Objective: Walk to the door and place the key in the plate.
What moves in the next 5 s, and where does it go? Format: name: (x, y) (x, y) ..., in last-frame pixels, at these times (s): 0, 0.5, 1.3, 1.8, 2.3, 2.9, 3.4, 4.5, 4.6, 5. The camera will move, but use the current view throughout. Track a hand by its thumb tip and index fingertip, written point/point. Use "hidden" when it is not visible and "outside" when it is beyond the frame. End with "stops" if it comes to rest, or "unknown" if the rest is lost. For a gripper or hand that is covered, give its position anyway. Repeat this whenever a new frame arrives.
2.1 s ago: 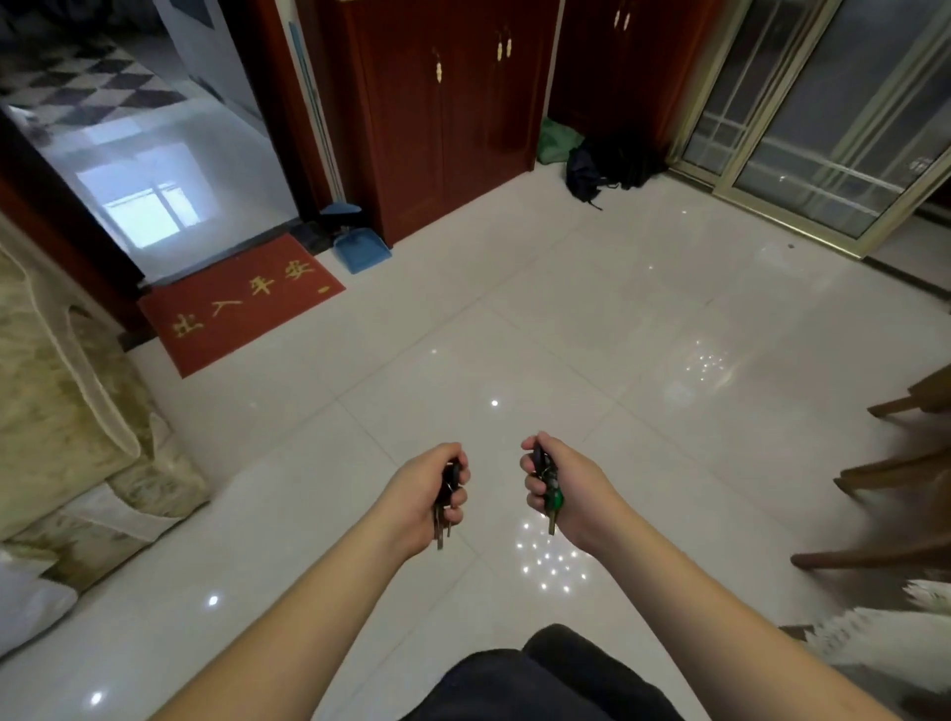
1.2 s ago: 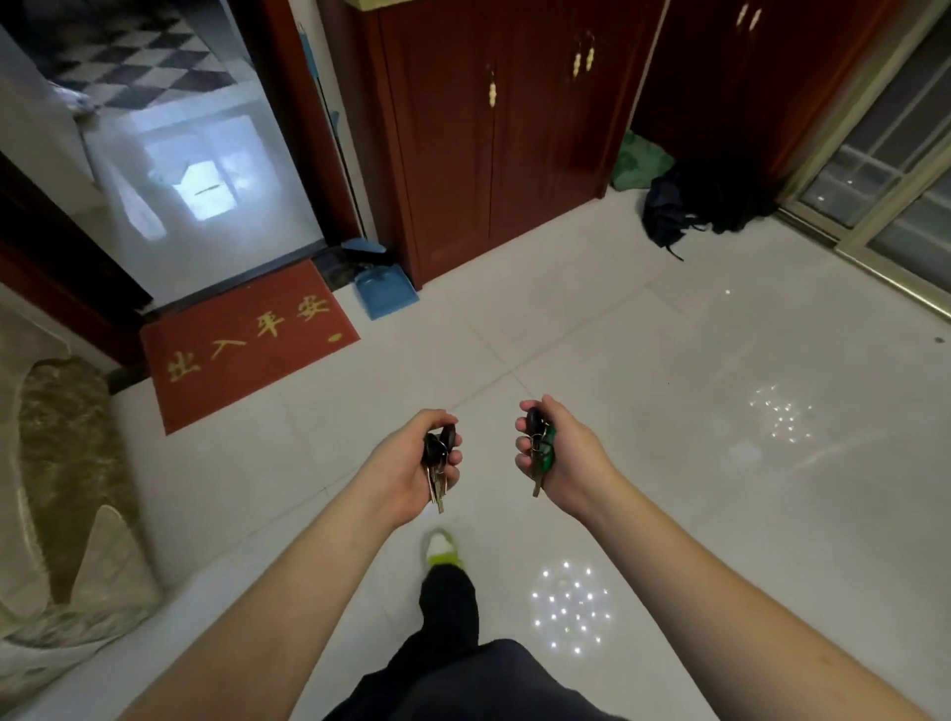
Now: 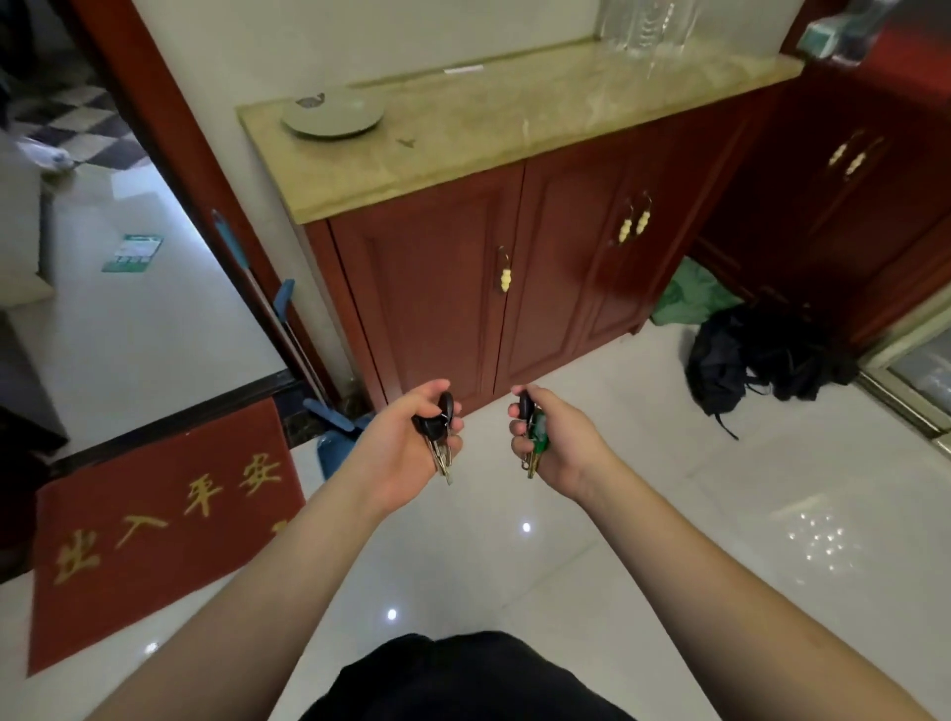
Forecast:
bunch of black-headed keys: (437, 430) (384, 236) (332, 92) (322, 93) (316, 111) (317, 116) (323, 119) (312, 119) stops
keys with green tag: (533, 428) (439, 239) (364, 63) (352, 69) (333, 98) (342, 113) (331, 115) (334, 107) (336, 109) (364, 110)
left hand: (443, 416)/(452, 389) (387, 224)/(392, 207) (327, 80)/(332, 66) (310, 83)/(310, 69) (283, 82)/(293, 68) (300, 91)/(309, 91) (309, 96)/(310, 95) (317, 123)/(299, 100) stops
right hand: (523, 393)/(511, 398) (423, 209)/(415, 216) (339, 55)/(340, 61) (331, 71)/(330, 77) (318, 102)/(317, 109) (329, 101)/(315, 104) (315, 97)/(310, 99) (322, 78)/(313, 81) (329, 76)/(320, 80) (336, 71)/(334, 82)

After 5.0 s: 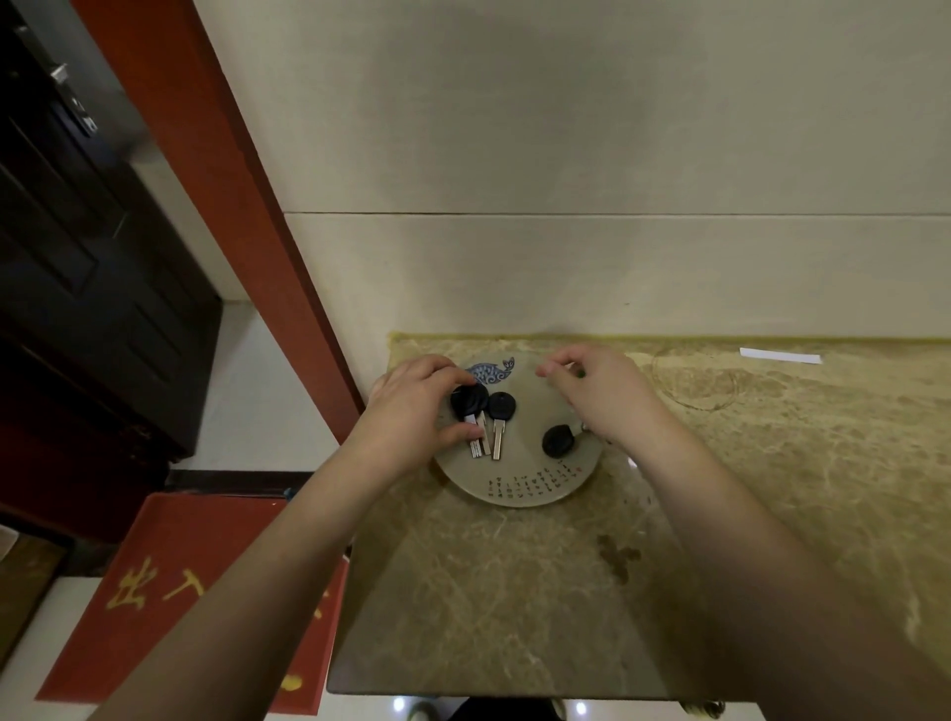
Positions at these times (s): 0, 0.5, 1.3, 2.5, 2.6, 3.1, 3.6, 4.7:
bunch of black-headed keys: (478, 412) (505, 423) (499, 420) (478, 413) (478, 412) (488, 418) (490, 420) (492, 410)
keys with green tag: (566, 431) (564, 427) (558, 411) hidden hidden hidden (555, 451) (551, 409)
left hand: (487, 427)/(476, 372) (539, 459)/(532, 421) (513, 405)/(521, 382) (473, 413)/(466, 393) (481, 415)/(477, 385) (490, 386)/(494, 380) (459, 385)/(490, 361) (495, 375)/(505, 347)
right hand: (546, 354)/(537, 366) (526, 351)/(505, 362) (517, 420)/(526, 425) (486, 403)/(505, 441) (492, 400)/(502, 436) (495, 397)/(499, 421) (517, 415)/(509, 413) (551, 394)/(532, 344)

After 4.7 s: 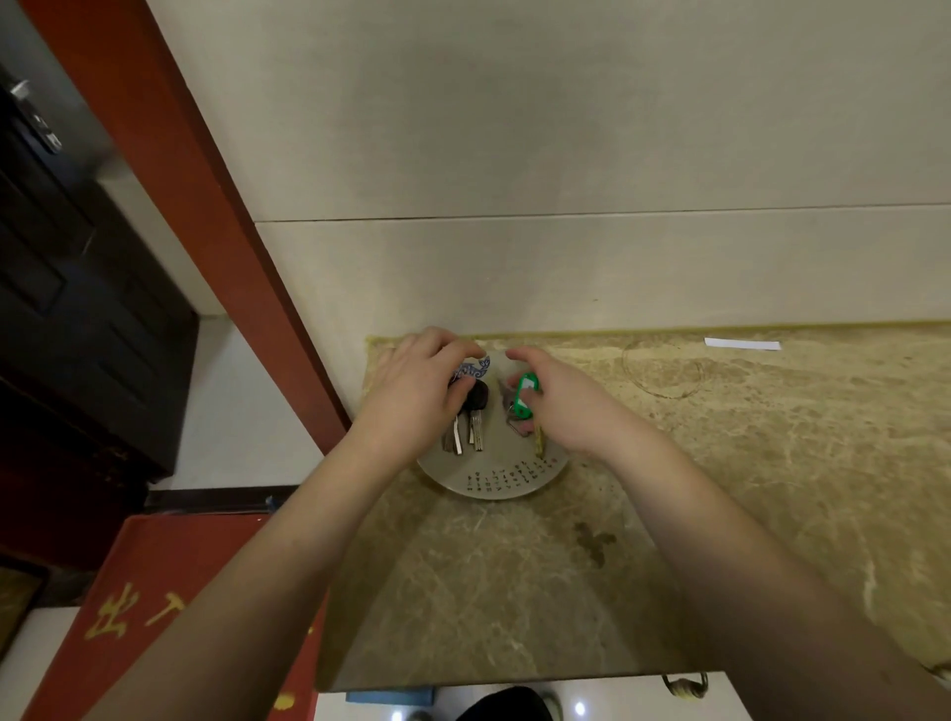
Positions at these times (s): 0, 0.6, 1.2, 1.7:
keys with green tag: (526, 404) (530, 405) (548, 399) (520, 407)
left hand: (470, 374)/(479, 346) (496, 406)/(500, 382) (511, 404)/(508, 390) (505, 390)/(496, 402)
right hand: (525, 389)/(505, 342) (520, 395)/(519, 376) (538, 397)/(544, 382) (521, 403)/(516, 378)

